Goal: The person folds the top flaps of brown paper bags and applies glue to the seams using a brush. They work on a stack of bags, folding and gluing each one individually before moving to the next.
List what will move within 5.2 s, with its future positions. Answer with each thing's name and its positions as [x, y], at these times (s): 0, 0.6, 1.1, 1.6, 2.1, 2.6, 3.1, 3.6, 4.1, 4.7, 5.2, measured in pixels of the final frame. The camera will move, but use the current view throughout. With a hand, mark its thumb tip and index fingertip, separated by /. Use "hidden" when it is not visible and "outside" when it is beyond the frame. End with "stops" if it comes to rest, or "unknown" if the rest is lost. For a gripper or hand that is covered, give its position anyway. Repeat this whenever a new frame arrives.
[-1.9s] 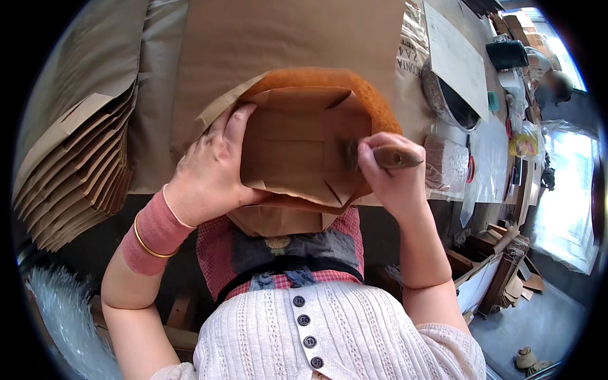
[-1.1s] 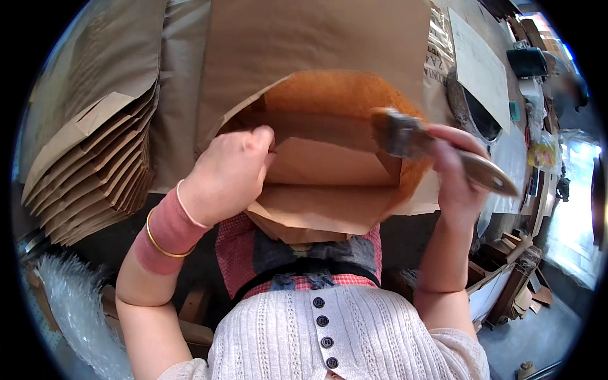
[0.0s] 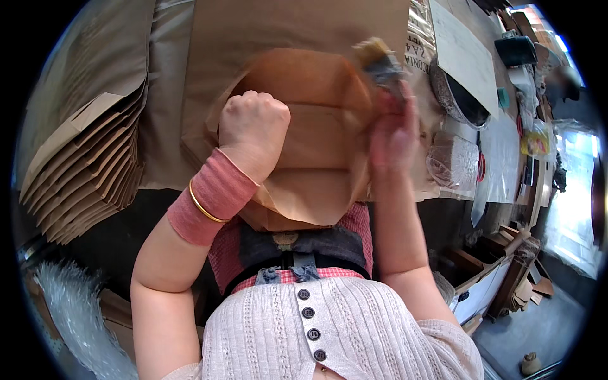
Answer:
wooden-handled glue brush: [388, 78] [344, 91] [324, 173] [340, 233] [275, 216] [318, 249] [333, 249] [371, 77] [278, 73] [467, 152] [464, 148]
brown paper bag: [299, 81] [288, 89] [296, 81] [296, 81] [296, 81] [296, 81] [296, 81] [296, 81] [296, 81] [296, 81] [295, 68]
left hand: [263, 119]/[264, 120] [256, 128]/[244, 89] [252, 152]/[258, 106] unknown
right hand: [413, 101]/[403, 84] [374, 97]/[352, 81] [342, 164]/[329, 158] [342, 239]/[334, 226] [290, 224]/[271, 208] [325, 253]/[314, 241] [334, 251]/[330, 241] [359, 73]/[359, 71] [272, 76]/[277, 73] [466, 162]/[466, 144] [364, 115]/[363, 111]

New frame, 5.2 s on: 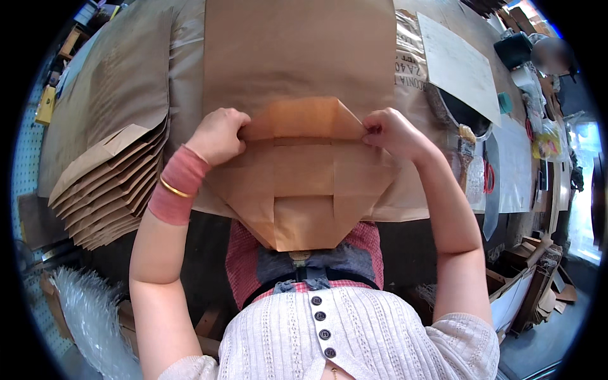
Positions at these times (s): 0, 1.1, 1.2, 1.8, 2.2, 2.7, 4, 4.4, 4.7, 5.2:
brown paper bag: [300, 100] [299, 116] [299, 116] [301, 111] [299, 106] [295, 49] [125, 82] stops
brown paper bag: hidden hidden hidden hidden hidden [304, 204] [294, 105] [302, 111] stops
left hand: [236, 143]/[241, 130] [248, 204]/[246, 198] [253, 188]/[245, 184] [270, 143]/[250, 145] [280, 198]/[276, 146] [297, 140]/[291, 129] [244, 142]/[235, 131] [250, 167]/[252, 142] [263, 192]/[239, 137] [278, 130]/[263, 107]
right hand: [366, 139]/[365, 135] [359, 203]/[362, 193] [356, 187]/[362, 181] [338, 151]/[357, 152] [303, 198]/[317, 150] [354, 162]/[355, 130] [357, 141]/[361, 127] [348, 163]/[342, 141] [328, 194]/[348, 140] [358, 136]/[355, 123]

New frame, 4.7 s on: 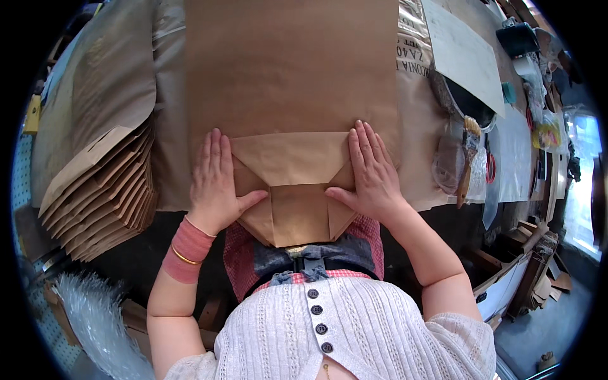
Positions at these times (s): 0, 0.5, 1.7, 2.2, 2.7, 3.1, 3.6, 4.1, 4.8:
wooden-handled glue brush: [469, 157] [469, 157] [469, 157] [469, 157] [469, 157] [469, 157] [487, 112] [499, 132] [292, 141]
brown paper bag: [293, 100] [291, 99] [287, 110] [290, 101] [292, 98] [297, 86] [295, 72] [300, 70] [288, 96]
left hand: [257, 187]/[229, 132] [270, 122]/[253, 99] [264, 94]/[264, 83] [226, 167]/[235, 140] [240, 189]/[258, 158] [259, 185]/[250, 155] [254, 195]/[251, 151] [258, 208]/[249, 143] [277, 211]/[259, 115]
right hand: [326, 187]/[346, 129] [357, 125]/[353, 111] [334, 210]/[340, 184] [375, 169]/[366, 133] [361, 180]/[363, 174] [449, 167]/[444, 146] [477, 108]/[477, 107] [499, 138]/[496, 125] [275, 135]/[275, 137]

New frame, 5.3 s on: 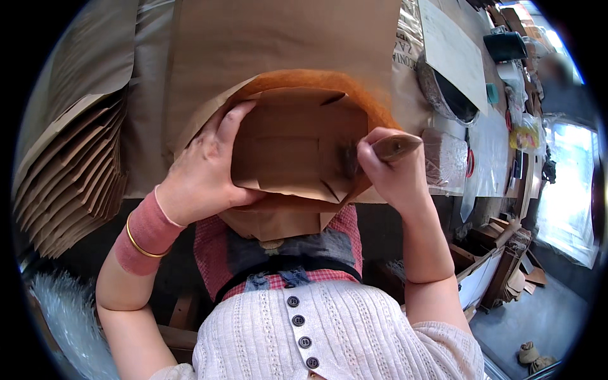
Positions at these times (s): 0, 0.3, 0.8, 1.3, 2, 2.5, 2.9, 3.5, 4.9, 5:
wooden-handled glue brush: [375, 152] [360, 159] [410, 129] [294, 148] [336, 86] [337, 91] [318, 181] [324, 240] [332, 250] [356, 242]
left hand: [261, 186]/[254, 104] [231, 189]/[222, 154] [235, 153]/[230, 145] [242, 121]/[232, 115] [258, 128]/[254, 128] [248, 136]/[237, 95] [244, 150]/[248, 107] [244, 146]/[248, 102] [238, 130]/[252, 110] [236, 132]/[248, 111]
right hand: [367, 141]/[367, 145] [362, 180]/[351, 150] [423, 132]/[422, 117] [280, 141]/[285, 140] [365, 102]/[347, 83] [366, 100]/[344, 85] [345, 171]/[324, 165] [322, 249]/[317, 237] [330, 256]/[325, 246] [352, 252]/[347, 245]

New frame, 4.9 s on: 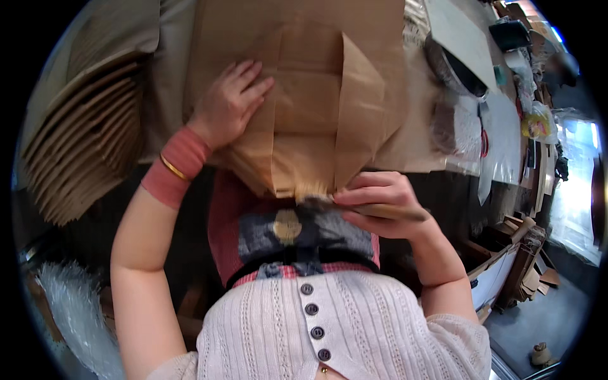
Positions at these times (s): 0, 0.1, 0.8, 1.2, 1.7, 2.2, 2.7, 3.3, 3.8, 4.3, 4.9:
wooden-handled glue brush: [350, 207] [376, 191] [295, 52] [372, 39] [467, 112] stops
brown paper bag: [299, 62] [299, 62] [299, 62] [299, 62] [299, 62] [295, 58] [296, 60] [295, 57] [296, 62] [298, 52] outside
left hand: [255, 97]/[268, 78] [252, 99]/[265, 79] [255, 106]/[251, 88] [256, 104]/[250, 86] [237, 85]/[240, 60] [227, 95]/[244, 83] [229, 144]/[254, 130] [247, 117]/[234, 114] [264, 93]/[235, 96] [274, 143]/[268, 83] [184, 28]/[179, 16]
right hand: [348, 215]/[343, 202] [372, 204]/[366, 193] [291, 49]/[292, 44] [367, 50]/[366, 34] [433, 125]/[433, 106] [372, 114]/[361, 100] [381, 159]/[369, 132] [352, 121]/[359, 120] [336, 96]/[357, 103] [306, 148]/[326, 94] [376, 112]/[370, 91]

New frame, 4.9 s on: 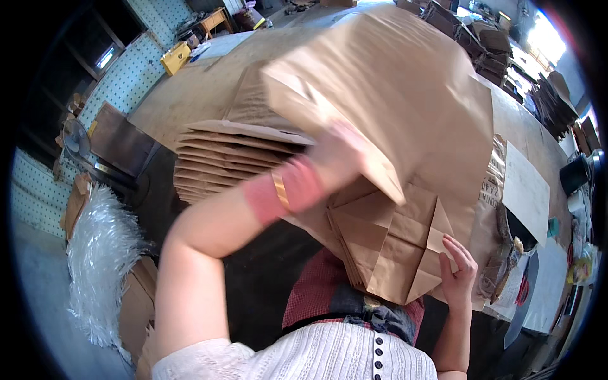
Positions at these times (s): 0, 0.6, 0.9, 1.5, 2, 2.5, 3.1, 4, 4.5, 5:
brown paper bag: [380, 95] [274, 115] [302, 105] stops
brown paper bag: [427, 195] [427, 195] [427, 195] [413, 197] [414, 194] [414, 200] stops
left hand: [353, 152]/[352, 140] [233, 142]/[247, 136] [338, 207]/[349, 195] [353, 217]/[363, 205] [358, 247]/[370, 206] [392, 210]/[389, 193] [390, 188]/[397, 185] [378, 248]/[376, 247] [355, 230]/[364, 218] [365, 237]/[381, 214]
right hand: [444, 256]/[445, 241] [428, 257]/[427, 248] [446, 246]/[456, 230] [438, 249]/[438, 237] [415, 266]/[438, 232] [443, 230]/[446, 221] [373, 227]/[377, 229] [417, 262]/[414, 244] [427, 286]/[423, 256] [425, 274]/[429, 244]

